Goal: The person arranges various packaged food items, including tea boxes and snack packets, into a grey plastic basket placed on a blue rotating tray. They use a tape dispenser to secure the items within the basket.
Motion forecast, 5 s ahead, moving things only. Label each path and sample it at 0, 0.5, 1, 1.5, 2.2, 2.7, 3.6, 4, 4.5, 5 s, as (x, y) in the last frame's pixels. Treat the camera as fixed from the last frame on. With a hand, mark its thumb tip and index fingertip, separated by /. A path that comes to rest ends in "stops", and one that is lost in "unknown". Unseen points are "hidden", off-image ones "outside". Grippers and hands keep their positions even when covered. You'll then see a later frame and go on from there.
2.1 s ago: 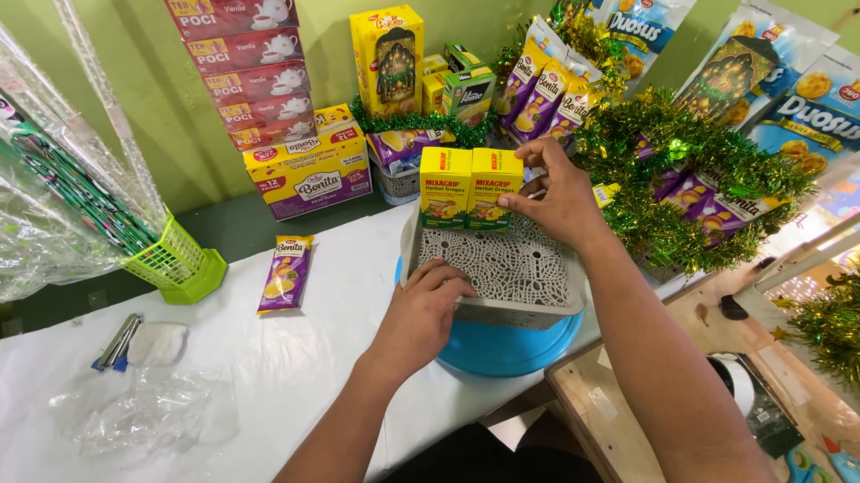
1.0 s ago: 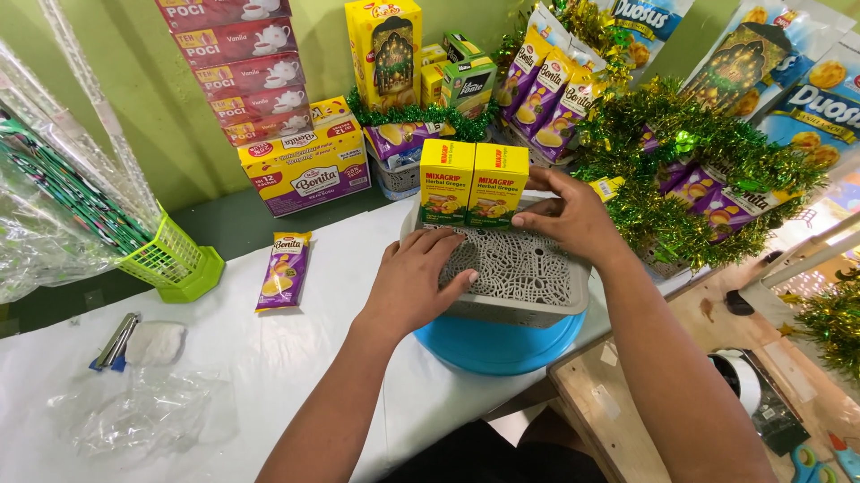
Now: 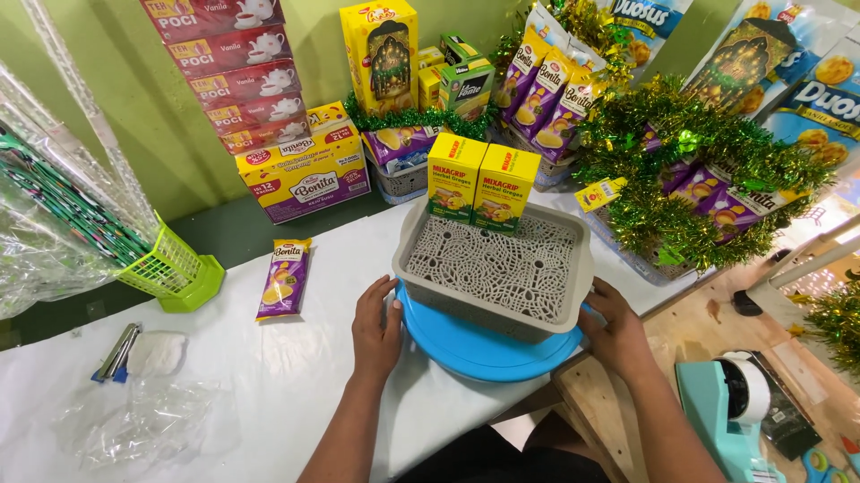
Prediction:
grey lattice plastic basket: (492, 268) (497, 260) (495, 250) (506, 255) (493, 251) (493, 261) stops
yellow Mixagrip box: (456, 177) (508, 157) (585, 189) (604, 243) (594, 199) (511, 155) (436, 192) stops
yellow Mixagrip box: (505, 188) (537, 197) (552, 233) (540, 248) (548, 236) (532, 195) (490, 188) stops
strip of clear tape: hidden hidden hidden hidden hidden hidden hidden hidden (770, 461) outside
left hand: (393, 302)/(396, 283) (392, 304)/(397, 281) (392, 306)/(399, 283) (392, 307)/(402, 283) (392, 308)/(404, 286) (391, 309)/(402, 287) (395, 349)/(399, 341) (679, 449)/(699, 437) outside/(740, 455) outside/(736, 454)
right hand: (569, 307)/(567, 288) (544, 374)/(545, 342) (472, 419)/(469, 381) (413, 413)/(408, 367) (464, 410)/(461, 370) (576, 371)/(577, 348) (765, 445)/(756, 453) (761, 451)/(763, 472) (770, 463)/(775, 480) outside

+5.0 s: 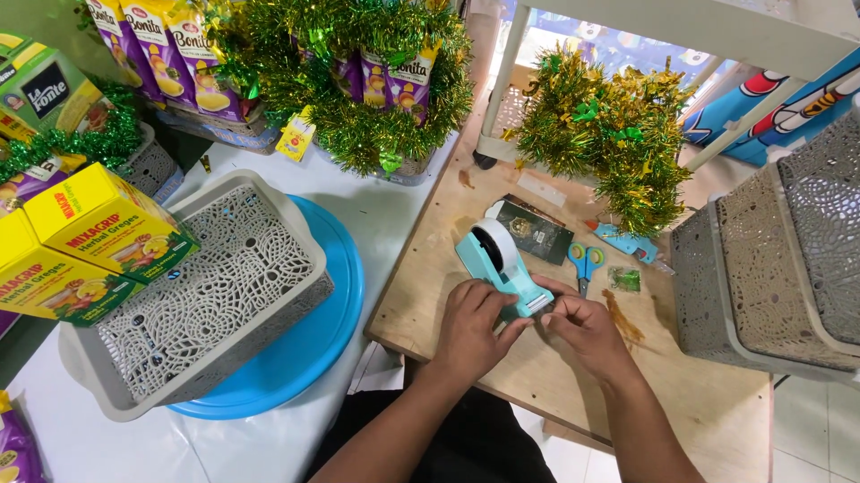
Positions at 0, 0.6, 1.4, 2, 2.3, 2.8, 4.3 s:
yellow Mixagrip box: (48, 271) (48, 271) (48, 271) (41, 269) (59, 252) (67, 244) (77, 261)
yellow Mixagrip box: (113, 224) (113, 224) (113, 224) (112, 232) (132, 223) (138, 220) (143, 217)
strip of clear tape: (543, 310) (574, 292) (216, 310) outside outside (9, 223) hidden
left hand: (525, 320)/(514, 300) (521, 317)/(516, 298) (171, 320)/(190, 331) outside (15, 315)/outside (46, 310)/(2, 245) (83, 384)/(66, 349)
right hand: (542, 320)/(554, 333) (578, 301)/(583, 313) (264, 305)/(258, 282) outside/(9, 221) (3, 214)/(45, 215) (43, 220)/(90, 212) (305, 160)/(296, 146)

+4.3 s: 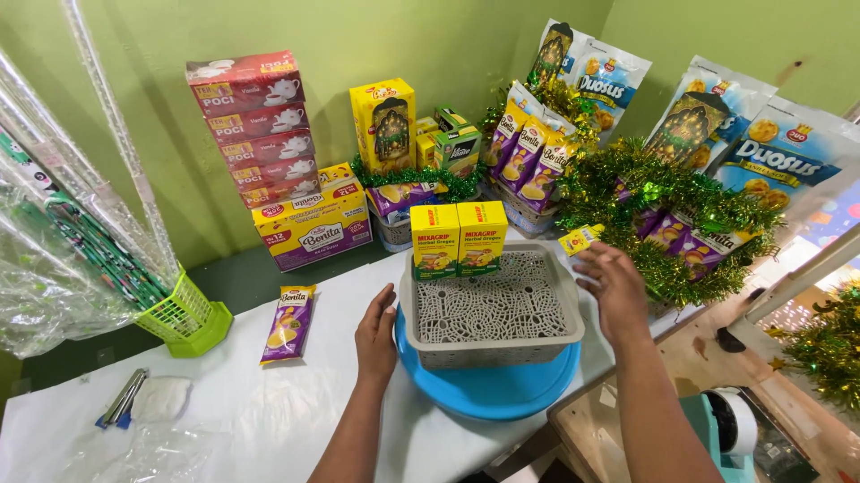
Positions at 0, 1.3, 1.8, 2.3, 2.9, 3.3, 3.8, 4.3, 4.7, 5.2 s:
grey lattice plastic basket: (490, 306) (489, 293) (491, 297) (513, 302) (499, 309) (491, 309) (484, 306) (486, 290) (494, 286) (496, 287)
yellow Mixagrip box: (434, 241) (577, 255) (562, 317) (507, 334) (447, 322) (419, 268) (445, 229) (546, 218) (591, 257) (586, 249)
yellow Mixagrip box: (481, 237) (535, 285) (503, 298) (476, 283) (456, 265) (464, 247) (491, 238) (543, 259) (547, 284) (547, 282)
left hand: (389, 309)/(391, 284) (402, 323)/(397, 298) (402, 322)/(397, 297) (403, 321)/(398, 297) (405, 320)/(398, 297) (405, 320)/(403, 297) (402, 319)/(398, 296) (404, 315)/(399, 289) stops
right hand: (603, 257)/(595, 245) (592, 340)/(591, 326) (592, 342)/(587, 328) (601, 342)/(593, 335) (586, 336)/(581, 324) (589, 338)/(585, 338) (559, 367)/(560, 345) (462, 428)/(463, 393) (402, 428)/(402, 378) (407, 420)/(413, 381)

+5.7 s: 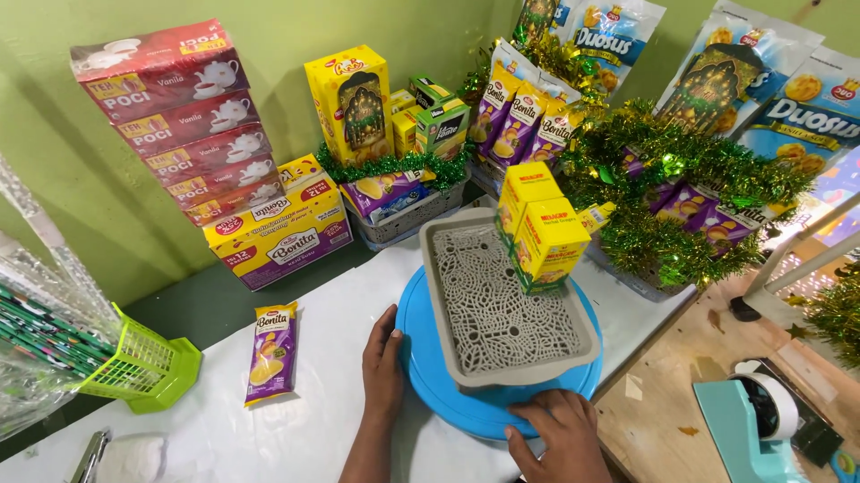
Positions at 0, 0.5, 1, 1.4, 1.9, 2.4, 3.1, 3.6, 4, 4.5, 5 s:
grey lattice plastic basket: (508, 303) (494, 314) (503, 317) (518, 324) (534, 315) (520, 309) (528, 313) (505, 319) (497, 318) (500, 306) (492, 291)
yellow Mixagrip box: (528, 199) (450, 222) (430, 274) (466, 327) (515, 349) (570, 346) (527, 348) (444, 317) (416, 282) (490, 196) (564, 214)
yellow Mixagrip box: (551, 244) (503, 232) (481, 246) (478, 264) (492, 282) (513, 299) (491, 287) (461, 260) (461, 251) (518, 232) (537, 260)
left hand: (397, 331)/(394, 305) (394, 333)/(399, 305) (398, 334)/(394, 306) (397, 333)/(393, 307) (398, 333)/(394, 307) (398, 333)/(393, 307) (399, 334)/(392, 306) (406, 342)/(391, 310) (407, 365)/(407, 329) (411, 397)/(405, 366) (416, 396)/(418, 371)
right hand: (507, 430)/(509, 411) (508, 440)/(506, 420) (569, 394)/(573, 384) (582, 394)/(589, 360) (608, 381)/(602, 344) (589, 349)/(593, 318) (598, 366)/(595, 322) (588, 410)/(583, 386) (554, 465)/(542, 439) (578, 451)/(568, 433) (567, 473)/(546, 459)

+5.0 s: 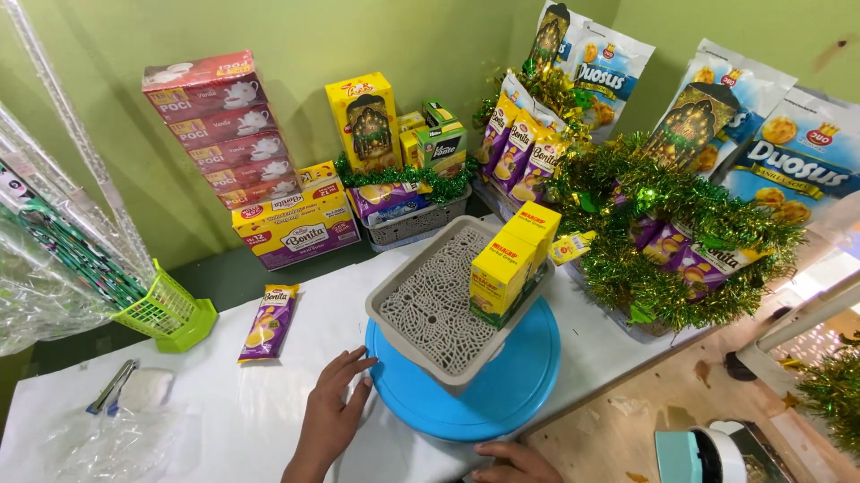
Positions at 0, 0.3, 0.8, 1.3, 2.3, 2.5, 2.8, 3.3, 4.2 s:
grey lattice plastic basket: (454, 301) (467, 305) (467, 301) (453, 303) (467, 320) (470, 323) (477, 326) (486, 320) (455, 323)
yellow Mixagrip box: (532, 237) (548, 264) (548, 268) (498, 214) (387, 287) (393, 304) (418, 329) (452, 340) (406, 236)
yellow Mixagrip box: (501, 278) (499, 293) (498, 291) (498, 259) (432, 259) (428, 263) (426, 272) (436, 280) (455, 243)
left hand: (367, 382)/(376, 361) (373, 360)/(379, 338) (384, 361)/(381, 333) (369, 399)/(375, 381) (379, 422)/(388, 400) (394, 448)/(406, 424) (436, 479)/(451, 450) outside/(485, 457) (389, 397)/(370, 357)
right hand: outside/(472, 466) outside/(480, 477) (506, 477)/(496, 457) (534, 439)/(532, 415) (536, 440)/(530, 408) (536, 440)/(531, 406) (535, 438)/(533, 408) (539, 438)/(538, 404) (529, 409)/(567, 350)

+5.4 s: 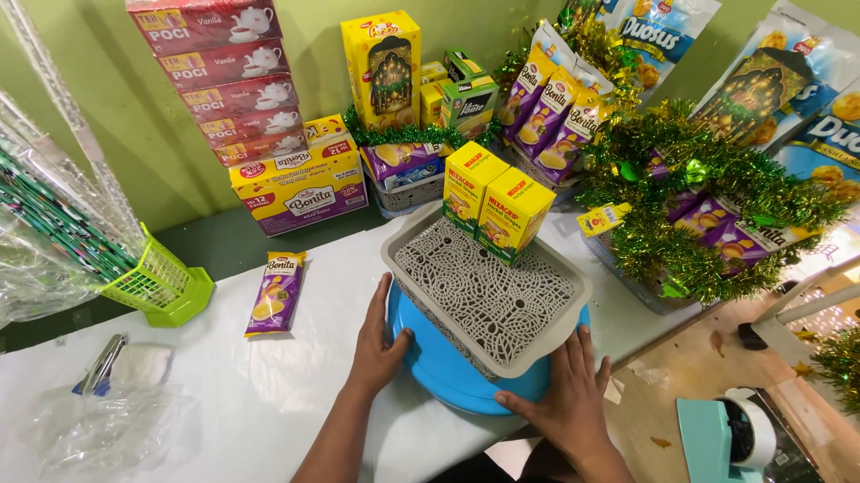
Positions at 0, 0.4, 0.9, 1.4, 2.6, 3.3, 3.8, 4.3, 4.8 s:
grey lattice plastic basket: (486, 287) (490, 292) (500, 292) (500, 292) (482, 284) (500, 294) (504, 286) stops
yellow Mixagrip box: (473, 185) (466, 192) (463, 203) (472, 197) (581, 228) (481, 194) (439, 229) (437, 245) (443, 259)
yellow Mixagrip box: (513, 213) (513, 213) (516, 213) (521, 215) (547, 273) (528, 218) (490, 213) (482, 215) (475, 215)
left hand: (408, 327)/(382, 275) (406, 332)/(392, 287) (413, 339)/(408, 312) (404, 333)/(400, 302) (399, 332)/(394, 302) (382, 298)/(367, 258) (392, 284)/(384, 241) (411, 336)/(407, 303) (441, 367)/(406, 321)
right hand: (498, 398)/(555, 324) (506, 392)/(559, 327) (531, 369)/(556, 325) (528, 384)/(556, 338) (433, 467)/(430, 421) (564, 392)/(572, 362) (571, 365)/(579, 333) (565, 343)/(573, 313) (547, 324)/(564, 282)

